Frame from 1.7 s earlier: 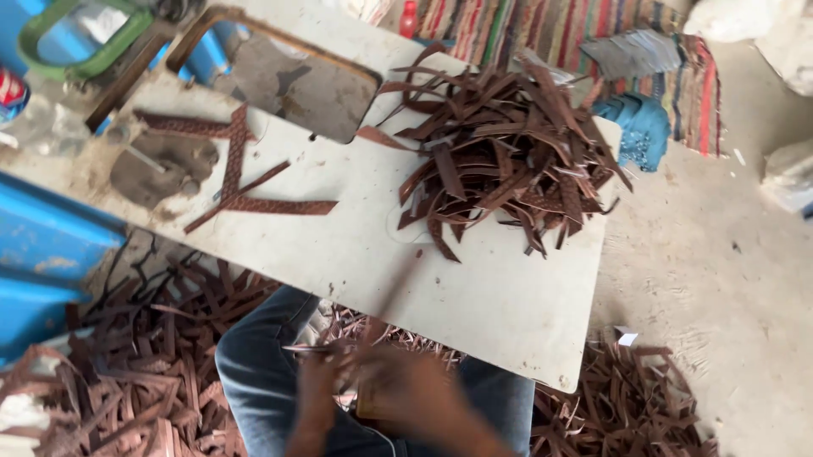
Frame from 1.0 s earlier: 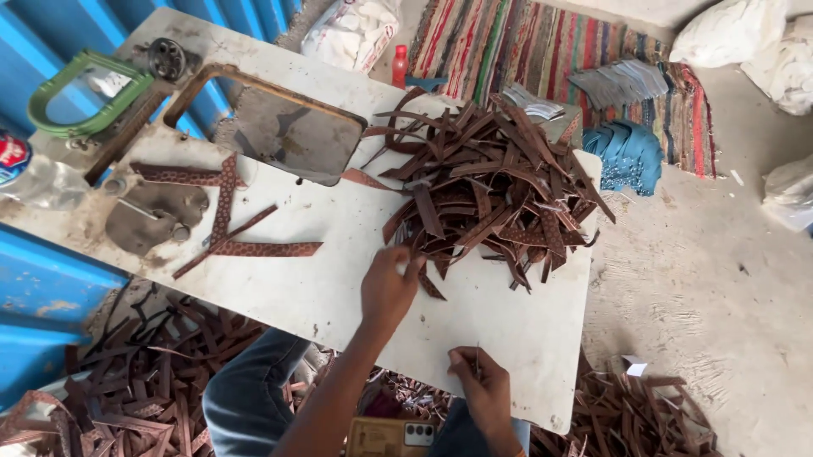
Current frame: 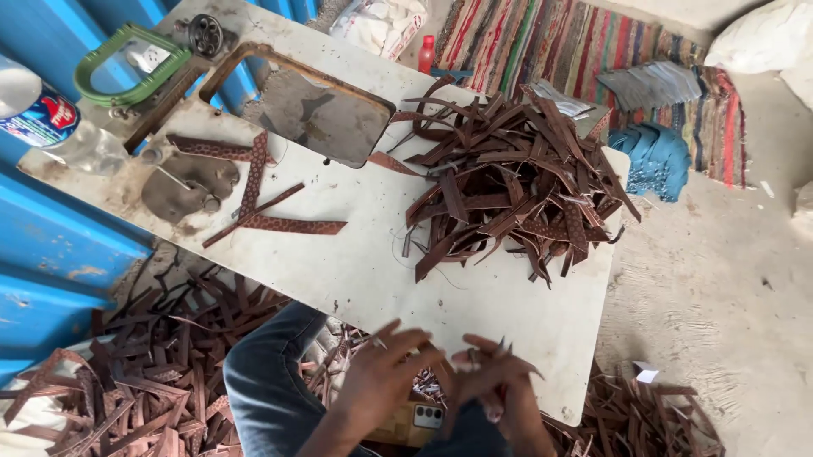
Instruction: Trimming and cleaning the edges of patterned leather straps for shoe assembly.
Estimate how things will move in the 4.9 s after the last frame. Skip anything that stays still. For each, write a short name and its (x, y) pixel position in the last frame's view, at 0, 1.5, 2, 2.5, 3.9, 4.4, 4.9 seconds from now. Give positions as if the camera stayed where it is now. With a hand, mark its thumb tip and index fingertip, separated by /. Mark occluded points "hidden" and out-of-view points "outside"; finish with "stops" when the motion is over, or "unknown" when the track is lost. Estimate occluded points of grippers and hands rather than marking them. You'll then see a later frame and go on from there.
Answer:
small metal thread snips: (500, 349) (440, 309) (439, 340) (422, 331) stops
brown leather sandal strap: (473, 378) (399, 312) (407, 313) stops
left hand: (414, 365)/(440, 350) (399, 328)/(394, 315) (399, 328)/(402, 321) (396, 341)/(402, 321) (395, 347)/(402, 326) stops
right hand: (496, 336)/(460, 337) (424, 305)/(433, 298) (422, 342)/(438, 340) (421, 336)/(441, 336) (419, 334)/(441, 336) (417, 335)/(442, 339) (428, 334)/(443, 335)

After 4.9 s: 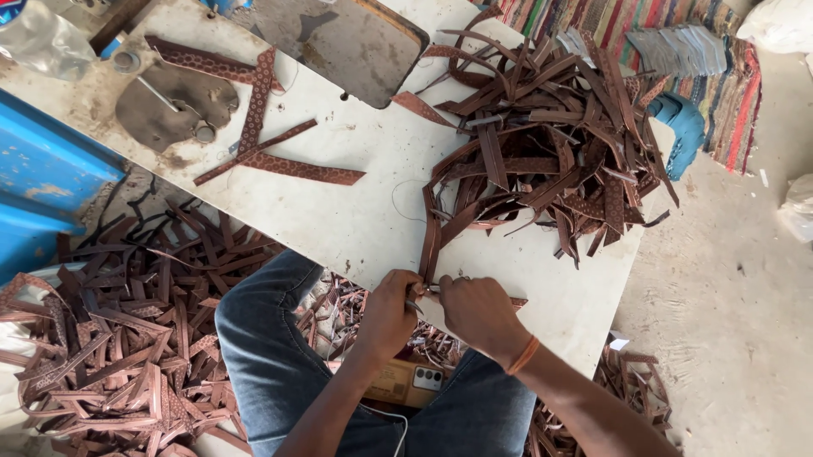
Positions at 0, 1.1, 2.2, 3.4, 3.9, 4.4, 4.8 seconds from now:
left hand: (404, 304)/(414, 285) (419, 300)/(413, 282) (405, 286)/(407, 286) (404, 291)/(403, 283) (401, 288)/(406, 286) stops
right hand: (444, 296)/(458, 298) (438, 297)/(453, 295) (428, 305)/(453, 305) (424, 307)/(446, 305) (424, 305)/(450, 306) (425, 305)/(447, 304) (428, 298)/(448, 302)

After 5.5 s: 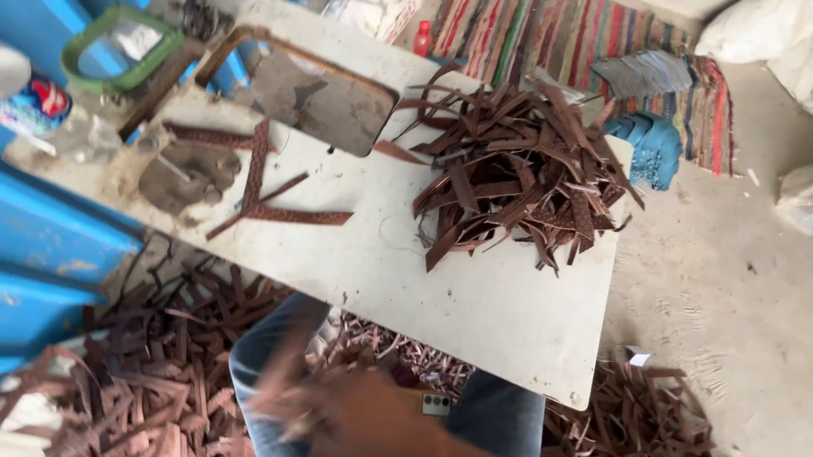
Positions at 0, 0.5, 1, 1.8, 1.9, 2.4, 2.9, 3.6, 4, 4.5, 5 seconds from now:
small metal thread snips: (453, 335) (477, 349) (478, 354) (502, 315) (476, 308) (437, 308) (446, 320) (418, 313) (416, 312) (420, 311) (413, 309)
brown leather sandal strap: hidden hidden (515, 161) (394, 291) (396, 290) (398, 290) (400, 294) stops
left hand: (344, 375)/(345, 362) (431, 259)/(430, 254) (498, 177)/(491, 174) (389, 294)/(389, 285) (395, 300)/(393, 291) (402, 311)/(394, 299) (389, 304)/(393, 300) (394, 307)/(398, 308) stops
right hand: (299, 417)/(283, 406) (466, 339)/(461, 336) (458, 345)/(456, 347) (485, 309)/(486, 300) (458, 308)/(465, 290) (422, 316)/(430, 320) (426, 323)/(449, 312) (420, 317)/(436, 319) stops

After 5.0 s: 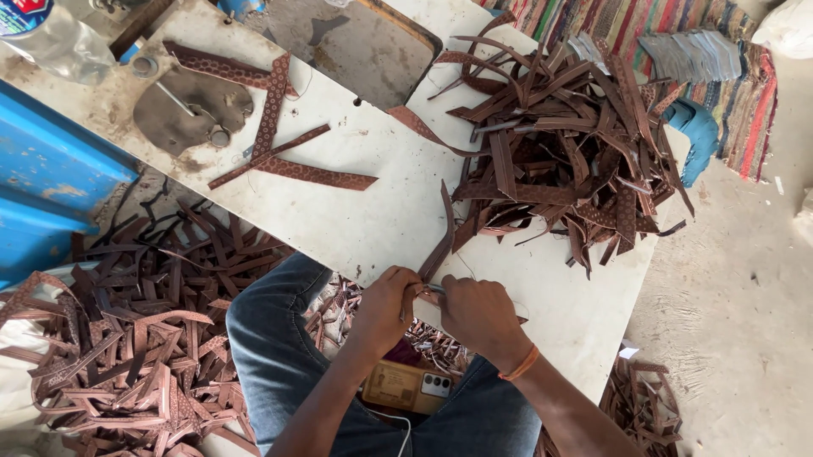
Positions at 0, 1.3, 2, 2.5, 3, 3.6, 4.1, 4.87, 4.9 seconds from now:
left hand: (415, 285)/(416, 284) (413, 287)/(417, 282) (411, 287)/(417, 281) (412, 287)/(417, 283) (414, 285)/(417, 284) (410, 298)/(409, 290) (404, 286)/(404, 287) stops

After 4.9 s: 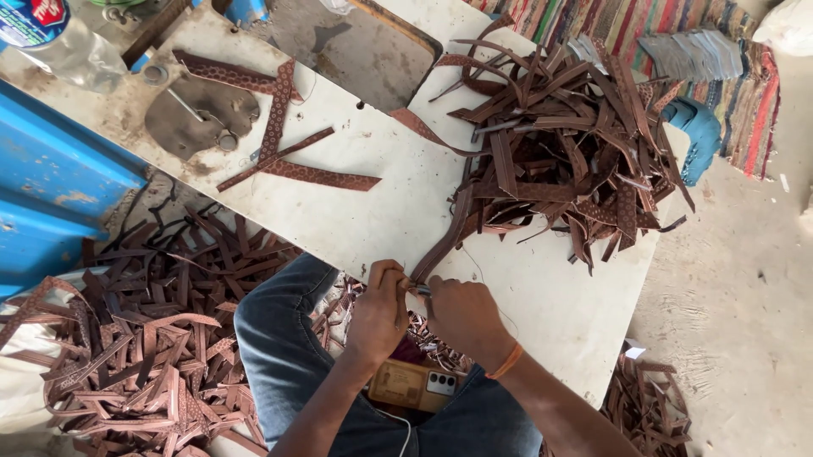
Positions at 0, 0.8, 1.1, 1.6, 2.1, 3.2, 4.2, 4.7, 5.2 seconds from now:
small metal thread snips: (422, 289) (426, 284) (427, 287) (426, 286) (425, 287) (421, 289) (428, 292) (455, 346) hidden
brown leather sandal strap: (422, 273) (422, 271) (421, 272) (422, 272) (422, 272) (418, 274) (409, 277) (401, 309) (366, 326)
left hand: (403, 282)/(401, 282) (396, 277)/(396, 280) (396, 282)/(397, 281) (398, 285)/(401, 282) (399, 284)/(400, 282) (393, 285)/(396, 284) (376, 284)/(383, 284) (304, 341)/(312, 331) (379, 359)/(376, 350)
right hand: (427, 299)/(441, 298) (429, 291)/(439, 290) (431, 296)/(444, 294) (431, 295)/(445, 293) (433, 296)/(445, 294) (422, 297)/(437, 293) (423, 304)/(432, 279) (449, 354)/(438, 334) (428, 335)/(421, 312)

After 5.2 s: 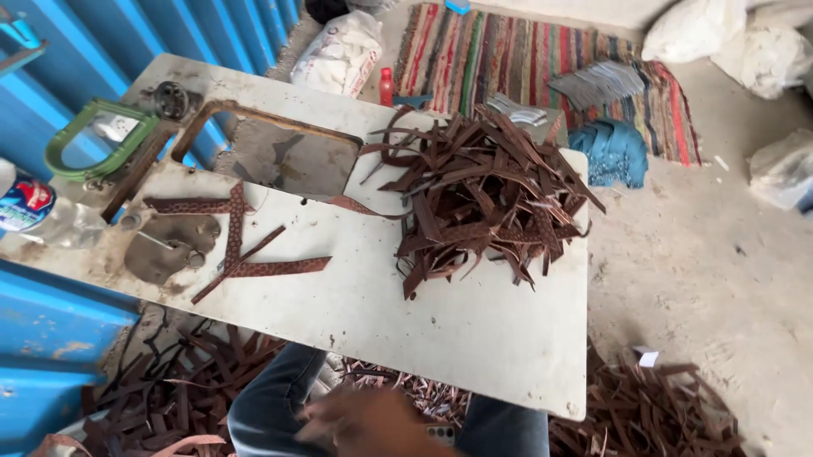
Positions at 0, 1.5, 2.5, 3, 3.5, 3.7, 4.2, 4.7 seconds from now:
small metal thread snips: hidden hidden (434, 367) hidden hidden hidden (386, 349) (405, 352)
brown leather sandal strap: hidden (355, 254) (368, 334) (369, 336) (370, 338) (370, 339) (371, 339) (369, 346)
left hand: (369, 443)/(365, 434) (306, 298)/(296, 280) (371, 346)/(366, 339) unknown
right hand: (383, 405)/(373, 383) (414, 317)/(423, 298) (438, 363)/(420, 343) unknown

